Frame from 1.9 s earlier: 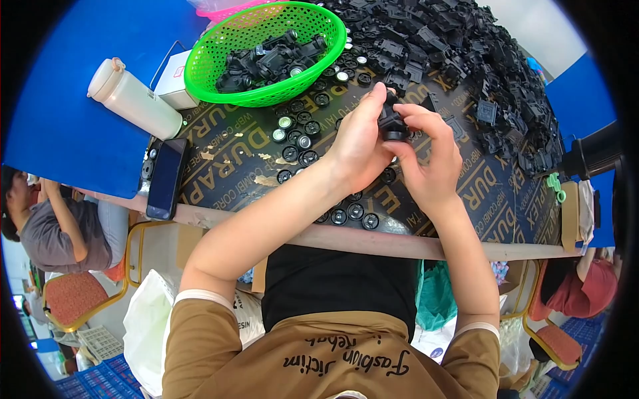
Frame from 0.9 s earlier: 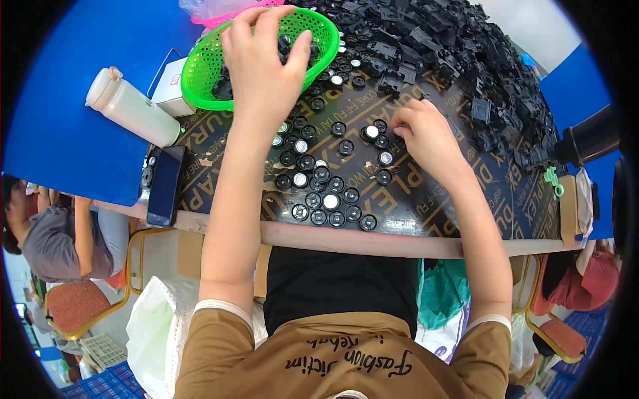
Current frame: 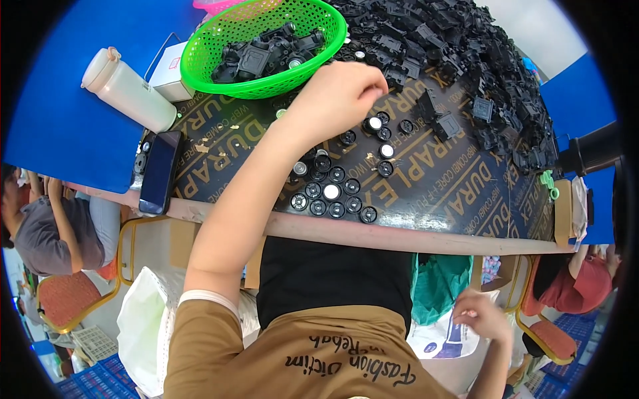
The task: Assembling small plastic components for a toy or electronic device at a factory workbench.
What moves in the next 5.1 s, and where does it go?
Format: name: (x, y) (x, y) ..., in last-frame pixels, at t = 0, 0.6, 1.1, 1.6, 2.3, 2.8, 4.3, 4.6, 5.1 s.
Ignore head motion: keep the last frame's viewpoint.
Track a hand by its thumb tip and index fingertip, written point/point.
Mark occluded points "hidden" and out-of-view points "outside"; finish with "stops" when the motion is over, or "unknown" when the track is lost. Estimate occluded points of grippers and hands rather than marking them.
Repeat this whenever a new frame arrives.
black toy car chassis: (427, 104) (427, 104) (403, 89) (373, 73) (396, 94) (400, 103) (371, 91) (378, 96) (344, 26)
black toy wheel: hidden hidden hidden (422, 127) hidden hidden (380, 123) (381, 120) hidden
left hand: (377, 90)/(379, 86) (377, 135)/(371, 128) (415, 100)/(428, 96) (374, 71)/(378, 64) (403, 110)/(410, 77) (406, 126)/(411, 86) (350, 59)/(378, 72) (356, 62)/(382, 71) (367, 38)/(351, 16)
right hand: (455, 321)/(454, 320) (444, 188)/(436, 168) (398, 137)/(382, 119) (428, 99)/(404, 98) (412, 100)/(407, 94) (422, 103)/(416, 97) (381, 127)/(388, 115) (384, 115)/(396, 83) (413, 114)/(420, 82)

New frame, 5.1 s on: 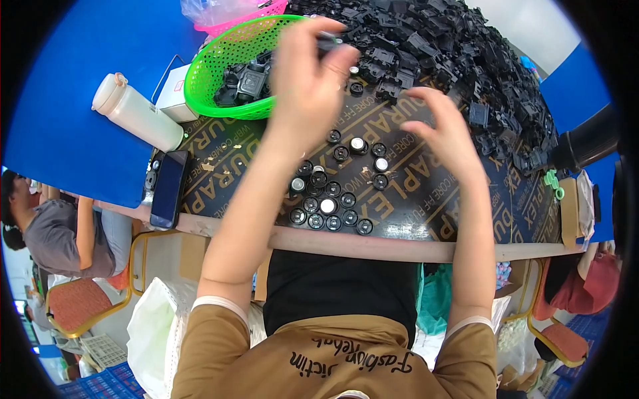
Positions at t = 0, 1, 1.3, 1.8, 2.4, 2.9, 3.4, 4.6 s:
black toy car chassis: hidden (346, 79) (368, 107) (379, 135) (387, 150) (339, 85) (361, 113) hidden
silver-hub wheel with axle: (378, 150) (379, 150) (406, 117) (389, 135) (392, 148) hidden hidden hidden
black toy wheel: (380, 165) (380, 165) (380, 165) (380, 165) hidden hidden (373, 144) hidden
left hand: (352, 54)/(336, 33) (374, 78)/(366, 76) (390, 130)/(377, 103) (384, 147)/(378, 121) (379, 158)/(379, 132) (353, 62)/(353, 61) (346, 77)/(368, 89) (335, 49)/(336, 39)
right hand: (409, 125)/(413, 92) (390, 156)/(375, 147) (406, 115)/(397, 107) (393, 133)/(388, 124) (391, 144)/(386, 139) (373, 166)/(381, 153) (372, 149)/(381, 134) (381, 152)/(375, 138)

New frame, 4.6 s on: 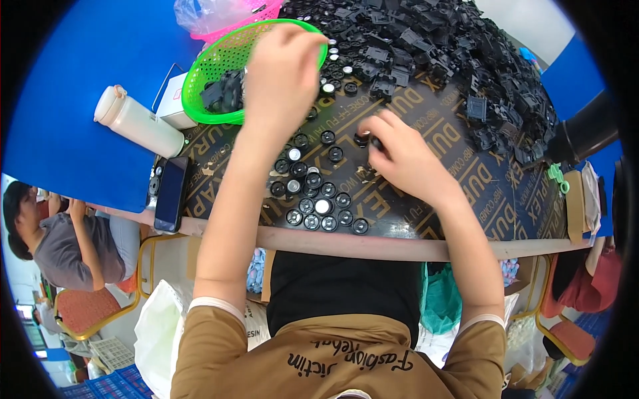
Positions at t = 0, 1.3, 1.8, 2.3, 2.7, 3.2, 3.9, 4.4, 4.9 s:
black toy car chassis: (381, 89) (353, 119) (367, 128) (369, 145) (367, 120) (350, 117) (353, 121) hidden hidden
silver-hub wheel with axle: (361, 139) (403, 117) (391, 119) (377, 141) (373, 114) hidden hidden hidden hidden
black toy wheel: (377, 144) (413, 127) hidden hidden hidden (370, 138) hidden hidden hidden
left hand: (322, 50)/(323, 40) (373, 141)/(365, 115) (381, 144)/(375, 118) (373, 152)/(370, 131) (381, 139)/(369, 112) (333, 82)/(360, 94) (337, 86)/(352, 88) (272, 51)/(259, 30) (379, 74)/(383, 58)
right hand: (376, 151)/(368, 137) (405, 114)/(393, 117) (391, 119)/(383, 106) (376, 137)/(378, 126) (379, 119)/(383, 119) (371, 142)/(370, 129) (364, 137)/(364, 99) (372, 150)/(371, 144) (518, 191)/(514, 182)

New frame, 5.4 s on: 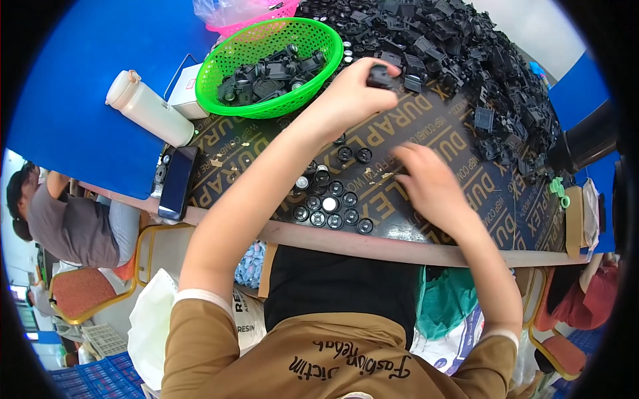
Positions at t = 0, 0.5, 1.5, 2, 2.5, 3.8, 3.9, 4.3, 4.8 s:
black toy car chassis: (380, 78) (347, 101) (374, 149) (356, 120) (348, 119) (355, 131) (356, 126) hidden hidden
silver-hub wheel with axle: (364, 155) (370, 151) (380, 145) hidden hidden hidden hidden hidden hidden
black toy wheel: (344, 154) hidden hidden (407, 124) (386, 134) (360, 141) (359, 136) hidden hidden
bunch of black chassis: hidden hidden hidden hidden hidden hidden hidden (427, 52) (399, 114)
left hand: (391, 102)/(395, 75) (371, 118)/(361, 96) (370, 157)/(372, 135) (358, 82)/(370, 95) (341, 84)/(362, 102) (347, 98)/(359, 106) (352, 91)/(362, 98) (299, 50)/(271, 21) (332, 72)/(334, 67)
right hand: (408, 178)/(403, 152) (359, 145)/(356, 139) (375, 140)/(375, 128) (399, 120)/(394, 111) (381, 140)/(378, 117) (363, 138)/(357, 108) (363, 133)/(361, 101) (414, 45)/(422, 35) (407, 95)/(411, 82)

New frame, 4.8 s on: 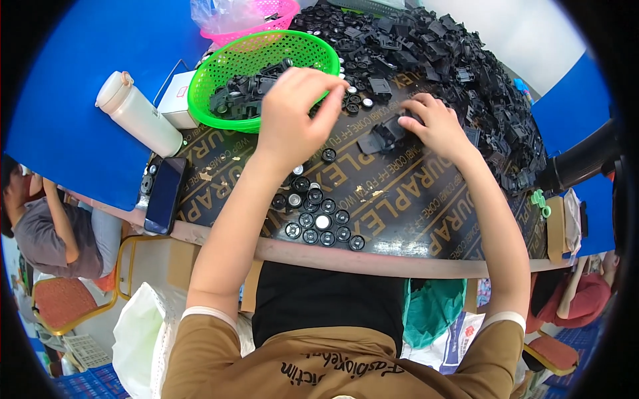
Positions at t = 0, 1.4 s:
bunch of black chassis: (391, 132) (428, 173)
left hand: (336, 91)/(339, 85) (379, 108)/(378, 101)
right hand: (400, 114)/(404, 101) (363, 202)/(360, 181)

